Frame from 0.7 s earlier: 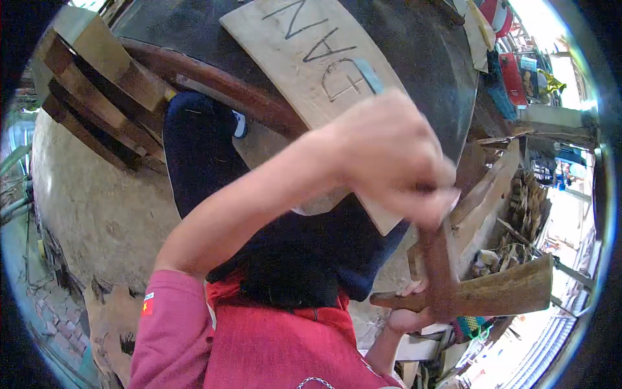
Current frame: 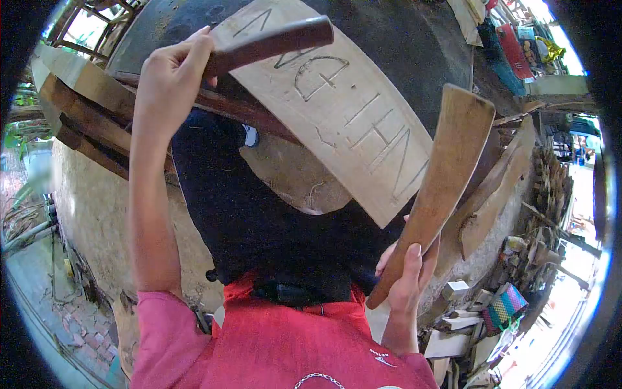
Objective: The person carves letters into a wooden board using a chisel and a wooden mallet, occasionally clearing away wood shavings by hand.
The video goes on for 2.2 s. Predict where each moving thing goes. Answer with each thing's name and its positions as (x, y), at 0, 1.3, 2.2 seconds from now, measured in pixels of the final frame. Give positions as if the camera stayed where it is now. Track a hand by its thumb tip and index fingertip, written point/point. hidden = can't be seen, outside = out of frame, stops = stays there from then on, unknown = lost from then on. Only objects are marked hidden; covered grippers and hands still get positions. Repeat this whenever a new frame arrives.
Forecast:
wooden board with letters: (330, 109) (352, 97) (352, 97)
chisel with dark wooden handle: (248, 52) (471, 188) (483, 164)
flat wooden mallet: (437, 190) (518, 236) (505, 245)
left hand: (204, 41)/(207, 64) (460, 216)/(458, 168) (476, 196)/(468, 144)
right hand: (417, 243)/(415, 221) (513, 255)/(495, 234) (510, 265)/(489, 239)

